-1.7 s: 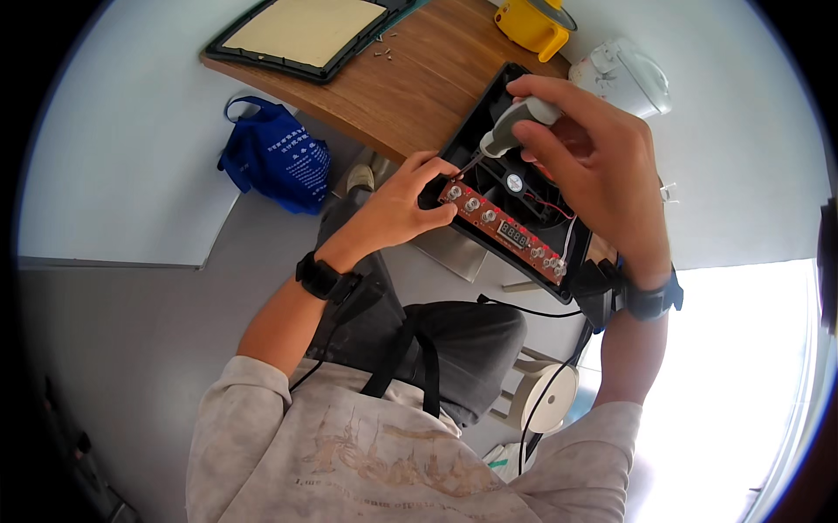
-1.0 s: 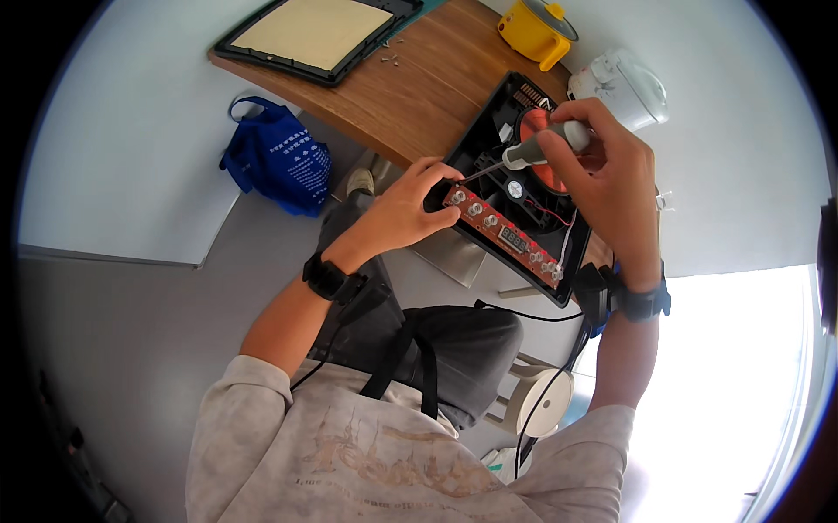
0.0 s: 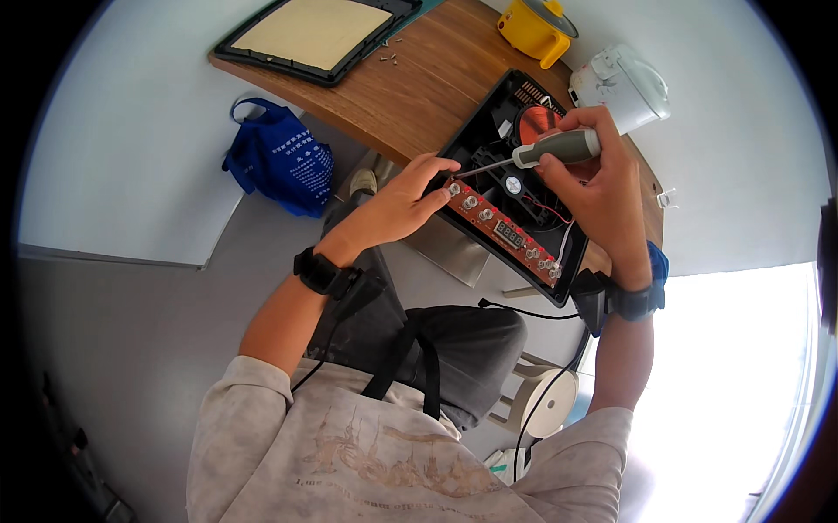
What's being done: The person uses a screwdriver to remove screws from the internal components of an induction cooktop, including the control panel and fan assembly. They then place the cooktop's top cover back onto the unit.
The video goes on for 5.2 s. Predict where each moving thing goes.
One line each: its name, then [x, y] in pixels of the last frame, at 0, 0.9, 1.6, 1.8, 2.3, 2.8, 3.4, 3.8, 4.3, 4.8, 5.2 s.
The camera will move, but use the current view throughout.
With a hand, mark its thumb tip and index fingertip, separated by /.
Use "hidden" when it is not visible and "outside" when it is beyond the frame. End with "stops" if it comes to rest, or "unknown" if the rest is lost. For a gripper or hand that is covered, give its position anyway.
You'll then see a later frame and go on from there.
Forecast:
gray and white screwdriver: [532, 154] [531, 147] [513, 138] [514, 141] [509, 136] [511, 140] [502, 144] [519, 141] [522, 147] stops
right hand: [548, 158]/[562, 129] [554, 152]/[560, 120] [524, 134]/[534, 111] [517, 131]/[541, 114] [532, 119]/[532, 100] [530, 140]/[527, 111] [498, 127]/[533, 108] [519, 131]/[542, 110] [529, 128]/[553, 122] [533, 134]/[556, 125] [529, 143]/[542, 121]

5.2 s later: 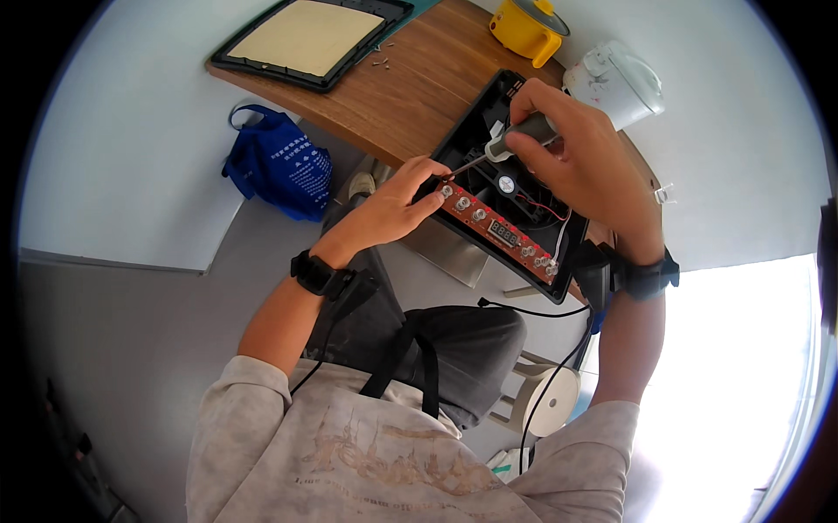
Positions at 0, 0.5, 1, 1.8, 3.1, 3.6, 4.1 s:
gray and white screwdriver: [501, 146] [490, 154] [603, 207] [589, 324] [561, 359] [566, 351] [584, 329]
left hand: [441, 195]/[443, 176] [441, 196]/[445, 174] [448, 208]/[449, 177] [442, 237]/[463, 180] [442, 201]/[456, 147] [329, 75]/[328, 65] [337, 88]/[343, 81]
right hand: [511, 141]/[523, 118] [494, 138]/[515, 118] [637, 202]/[638, 210] [615, 335]/[607, 336] [589, 372]/[582, 373] [592, 365]/[584, 366] [581, 350]/[587, 346]

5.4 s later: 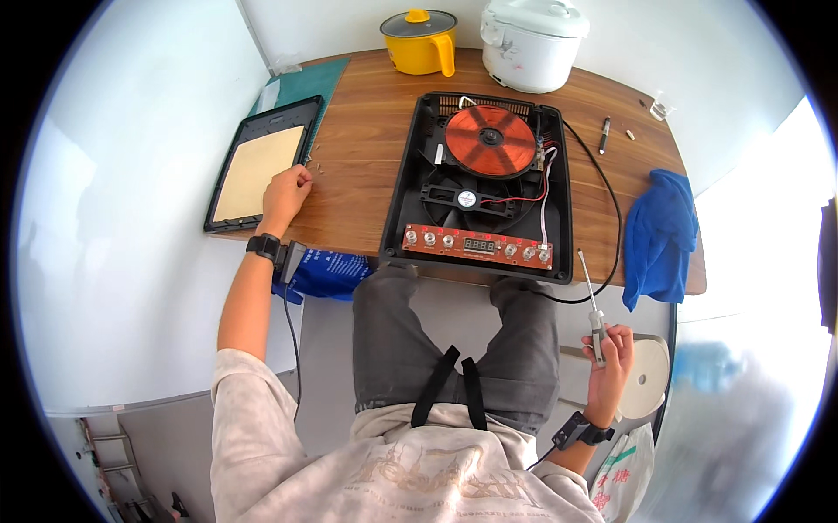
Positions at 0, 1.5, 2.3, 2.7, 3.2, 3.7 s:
left hand: [307, 183]/[306, 179] [451, 202]/[454, 197] [453, 214]/[454, 212] [451, 208]/[452, 206] [440, 206]/[443, 209] [439, 205]/[444, 208]

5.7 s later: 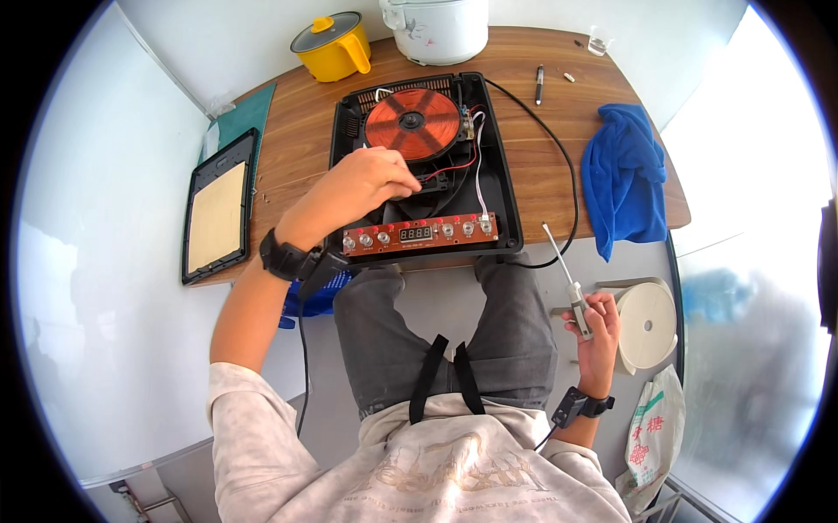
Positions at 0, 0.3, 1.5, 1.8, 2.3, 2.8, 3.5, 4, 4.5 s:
left hand: [405, 192]/[412, 185] [433, 178]/[431, 174] [431, 185]/[436, 176] [431, 186]/[432, 178] [436, 183]/[437, 178] [432, 181]/[433, 175] [438, 180]/[438, 170] [435, 179]/[437, 170] [436, 189]/[433, 179]

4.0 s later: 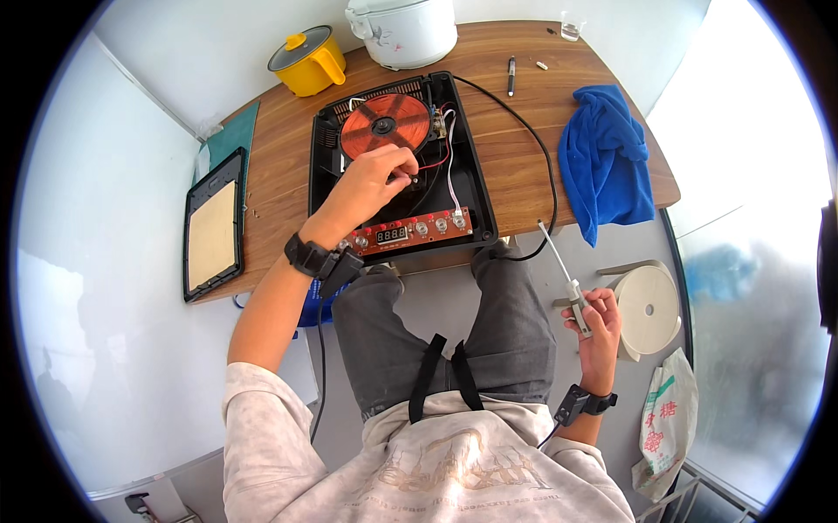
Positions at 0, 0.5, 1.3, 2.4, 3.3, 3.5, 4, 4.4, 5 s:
gray and white screwdriver: [575, 289] [576, 281] [538, 238] [474, 163] [419, 164] [406, 151] [377, 152] stops
small metal screw: [414, 180] [417, 183] [420, 178] [424, 175] stops
right hand: [587, 307]/[590, 297] [594, 296]/[597, 285] [569, 259]/[575, 246] [500, 165]/[503, 148] [405, 170]/[412, 147] [402, 147]/[405, 123] [380, 145]/[367, 123] [372, 139]/[373, 110] [362, 136]/[391, 116]

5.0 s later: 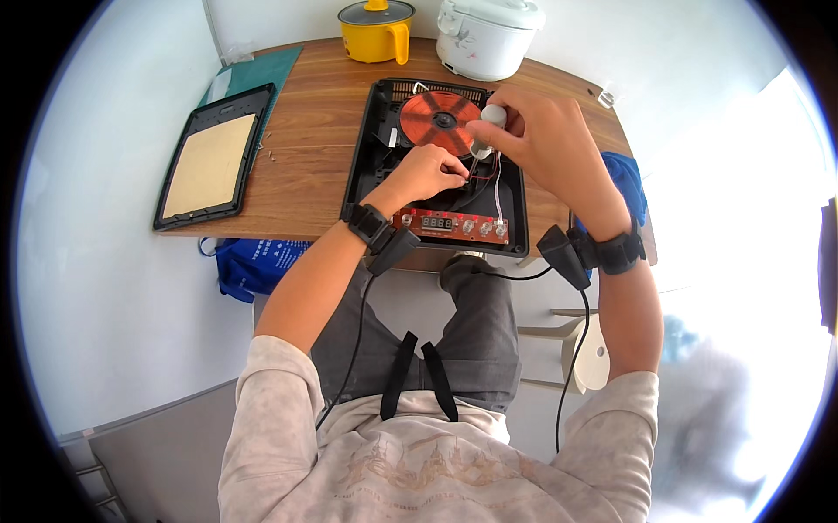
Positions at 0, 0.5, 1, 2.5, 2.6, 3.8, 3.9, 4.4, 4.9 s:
gray and white screwdriver: [483, 141] [489, 142] [491, 140] [516, 154] [515, 157] [517, 165] [514, 166] [504, 162] [503, 162]
right hand: [477, 126]/[500, 120] [480, 121]/[493, 103] [499, 121]/[501, 105] [522, 145]/[534, 134] [524, 146]/[536, 135] [532, 167]/[535, 149] [529, 174]/[527, 153] [517, 172]/[514, 150] [509, 166]/[519, 155]

